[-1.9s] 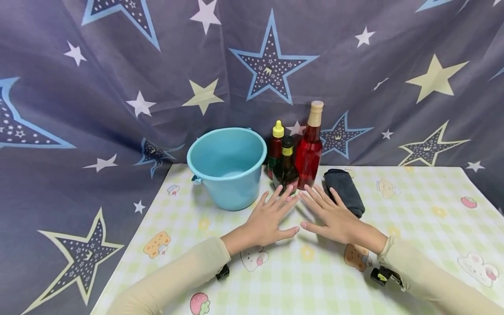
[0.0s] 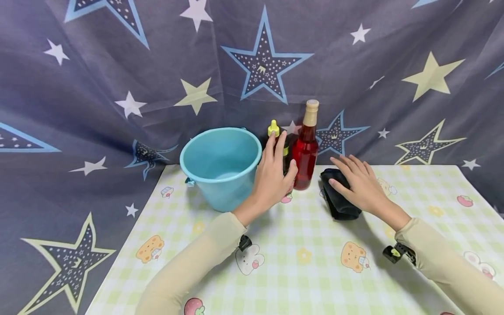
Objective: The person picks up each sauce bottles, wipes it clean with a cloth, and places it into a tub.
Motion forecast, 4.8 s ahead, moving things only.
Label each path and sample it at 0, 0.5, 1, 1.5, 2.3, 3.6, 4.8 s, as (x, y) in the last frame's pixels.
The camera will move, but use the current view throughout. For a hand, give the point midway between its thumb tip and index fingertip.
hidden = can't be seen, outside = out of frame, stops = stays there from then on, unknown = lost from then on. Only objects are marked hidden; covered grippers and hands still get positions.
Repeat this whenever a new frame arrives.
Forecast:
dark sauce bottle with black cap: (287, 170) (287, 170) (287, 170) (284, 180) (281, 178) (286, 185) (279, 189)
left hand: (283, 146) (288, 136) (284, 133) (283, 134) (283, 140) (290, 144) (293, 161)
right hand: (322, 170) (326, 173) (324, 178) (322, 181) (319, 185) (318, 187) (316, 187)

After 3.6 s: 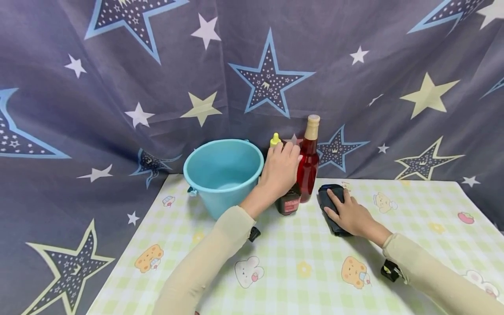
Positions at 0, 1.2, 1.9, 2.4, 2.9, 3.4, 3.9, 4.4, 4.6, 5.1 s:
dark gray folded cloth: (335, 210) (334, 209) (334, 207) (335, 207) (333, 205) (334, 202) (334, 203) (333, 202) (334, 201) (339, 192)
left hand: (292, 155) (295, 172) (296, 172) (296, 172) (296, 173) (297, 172) (296, 172) (296, 171) (296, 171) (295, 167)
right hand: (319, 199) (317, 199) (316, 198) (316, 197) (314, 197) (313, 194) (311, 193) (312, 192) (312, 192) (320, 183)

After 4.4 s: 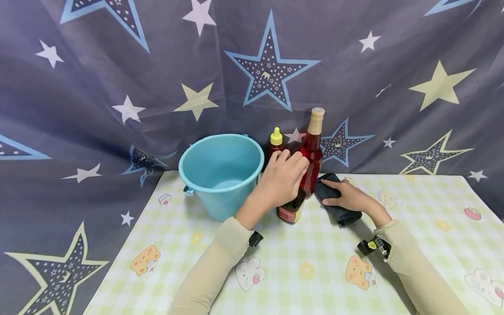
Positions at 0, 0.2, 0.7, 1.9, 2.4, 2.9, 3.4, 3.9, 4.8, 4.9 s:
dark gray folded cloth: (337, 199) (337, 198) (343, 189) (320, 181) (328, 174) (318, 183) (318, 183) (318, 183) (316, 186) (316, 186)
right hand: (315, 190) (315, 190) (323, 180) (309, 166) (320, 162) (307, 169) (304, 172) (303, 173) stops

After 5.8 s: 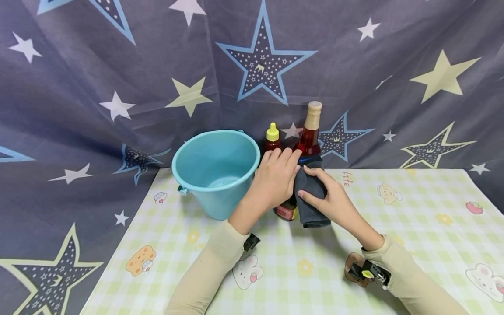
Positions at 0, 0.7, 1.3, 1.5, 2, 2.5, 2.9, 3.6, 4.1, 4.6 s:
dark gray folded cloth: (312, 192) (313, 199) (314, 200) (314, 200) (314, 201) (315, 205) (315, 207) (315, 208) (315, 217) (317, 219)
right hand: (294, 180) (296, 187) (298, 189) (298, 188) (298, 189) (299, 192) (299, 194) (299, 194) (297, 203) (297, 206)

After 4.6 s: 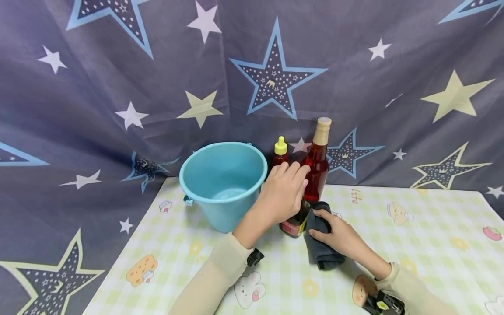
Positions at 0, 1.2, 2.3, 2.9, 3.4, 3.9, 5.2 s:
dark gray folded cloth: (324, 235) (324, 237) (334, 233) (351, 206) (346, 185) (329, 185) (321, 192)
right hand: (304, 220) (304, 221) (309, 220) (331, 188) (336, 171) (320, 168) (306, 182)

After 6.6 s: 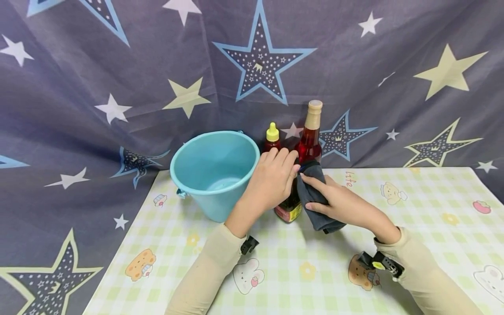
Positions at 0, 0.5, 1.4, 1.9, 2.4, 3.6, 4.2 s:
dark gray folded cloth: (320, 197) (322, 202) (327, 217) stops
right hand: (296, 189) (299, 195) (300, 210) stops

